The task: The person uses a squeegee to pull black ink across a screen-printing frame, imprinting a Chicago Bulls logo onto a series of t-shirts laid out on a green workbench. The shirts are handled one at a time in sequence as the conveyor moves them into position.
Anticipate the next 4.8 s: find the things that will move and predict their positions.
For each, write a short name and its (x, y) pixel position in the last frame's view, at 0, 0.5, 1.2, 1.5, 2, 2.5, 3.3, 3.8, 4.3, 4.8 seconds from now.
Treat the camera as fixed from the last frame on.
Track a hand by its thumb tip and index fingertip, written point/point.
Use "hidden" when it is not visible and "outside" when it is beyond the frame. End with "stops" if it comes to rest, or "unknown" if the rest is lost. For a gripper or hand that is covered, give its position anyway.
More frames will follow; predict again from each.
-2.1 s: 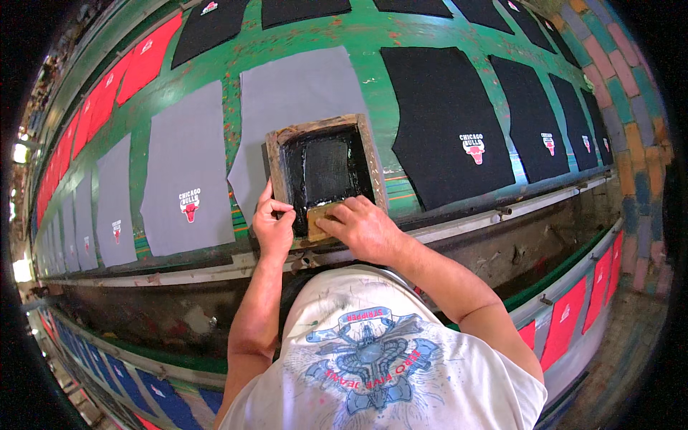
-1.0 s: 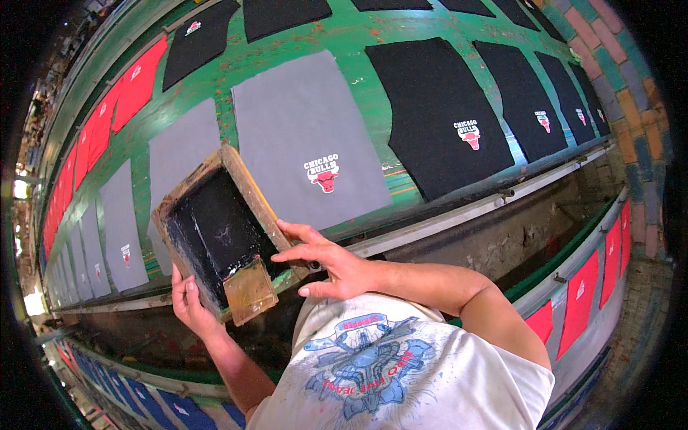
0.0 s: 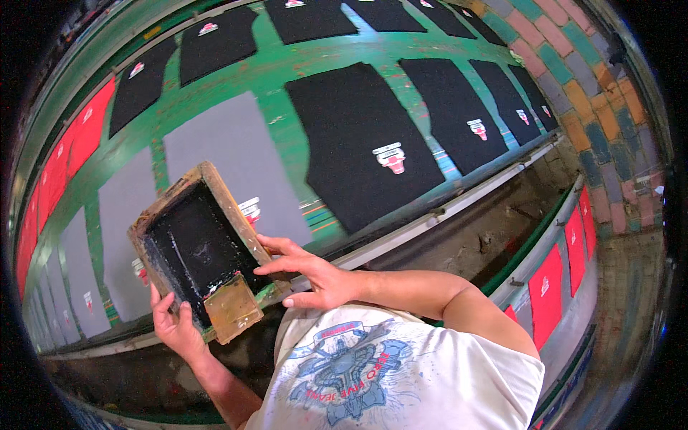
wooden screen-printing frame: (204, 247) (363, 168) (390, 165) (390, 165) (389, 165) (390, 166) (386, 166) (384, 170) (386, 170) (391, 169)
wooden squeegee: (232, 307) (392, 210) (416, 202) (415, 202) (415, 202) (415, 202) (411, 195) (404, 181) (400, 189) (384, 142)
left hand: (185, 305)/(173, 296) (328, 216)/(325, 207) (364, 202)/(365, 195) (362, 201)/(362, 195) (361, 203)/(358, 194) (361, 201)/(361, 196) (364, 199)/(363, 191) (357, 193)/(349, 178) (357, 196)/(352, 179) (364, 190)/(355, 175)
right hand: (287, 307)/(258, 271) (428, 202)/(413, 179) (444, 189)/(433, 175) (442, 191)/(433, 175) (441, 191)/(433, 174) (442, 190)/(435, 173) (430, 201)/(420, 190) (422, 175)/(408, 171) (421, 193)/(405, 185) (403, 142)/(388, 138)

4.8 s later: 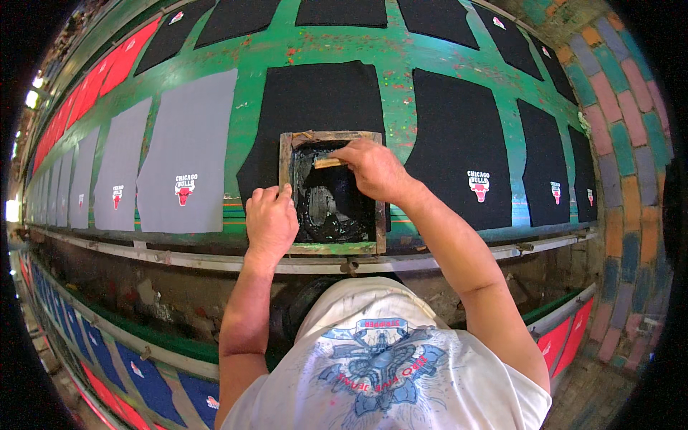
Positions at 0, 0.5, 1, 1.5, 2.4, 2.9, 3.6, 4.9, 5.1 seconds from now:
wooden screen-printing frame: (332, 193) (334, 190) (332, 192) (371, 178) (472, 191) (473, 191) (473, 191) (465, 193) (457, 189)
wooden squeegee: (334, 161) (331, 231) (334, 242) (375, 239) (477, 237) (480, 235) (480, 235) (482, 228) (479, 228)
left hand: (289, 204)/(288, 186) (291, 209)/(287, 183) (288, 213)/(290, 194) (318, 207)/(317, 195) (434, 214)/(436, 206) (434, 212)/(437, 206) (434, 211)/(435, 206) (435, 213)/(438, 204) (429, 211)/(430, 199)
right hand: (353, 168)/(334, 158) (348, 250)/(328, 230) (378, 243)/(381, 213) (415, 256)/(419, 224) (502, 236)/(503, 221) (499, 237)/(500, 221) (503, 233)/(503, 218) (500, 238)/(493, 225) (494, 238)/(489, 228)

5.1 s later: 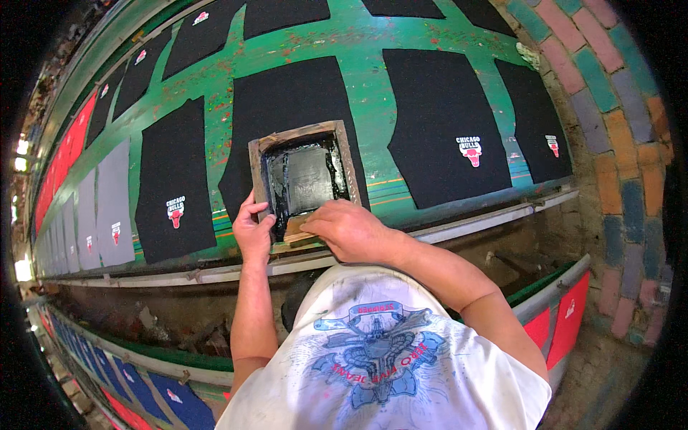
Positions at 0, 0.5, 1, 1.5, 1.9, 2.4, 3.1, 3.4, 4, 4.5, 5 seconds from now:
wooden screen-printing frame: (305, 185) (304, 187) (310, 187) (310, 187) (311, 186) (311, 185) (303, 178) (323, 155) (463, 156) stops
wooden squeegee: (306, 228) (307, 229) (312, 191) (303, 167) (313, 225) (314, 231) (314, 236) (342, 222) (476, 203) stops
left hand: (273, 216)/(266, 205) (270, 218)/(262, 207) (276, 215)/(272, 205) (277, 215)/(274, 207) (277, 215)/(275, 206) (277, 214)/(275, 203) (267, 215)/(264, 210) (281, 204)/(276, 199) (433, 182)/(435, 180) stops
right hand: (325, 238)/(307, 228) (324, 242)/(305, 230) (330, 191)/(316, 189) (320, 175)/(297, 164) (331, 242)/(307, 226) (330, 245)/(309, 228) (355, 218)/(351, 197) (391, 209)/(386, 189) (501, 195)/(500, 180) stops

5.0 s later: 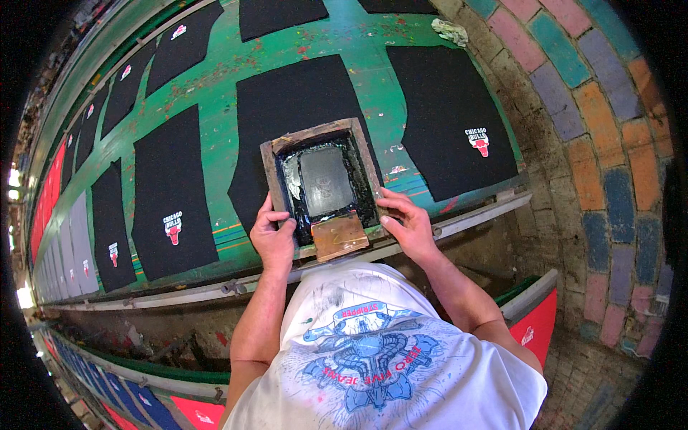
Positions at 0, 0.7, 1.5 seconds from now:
wooden squeegee: (340, 236) (332, 228) (323, 165)
left hand: (292, 220)/(287, 217) (293, 219)/(289, 214) (291, 214)/(278, 190)
right hand: (383, 221)/(378, 201) (354, 237)/(335, 226) (342, 172)/(319, 162)

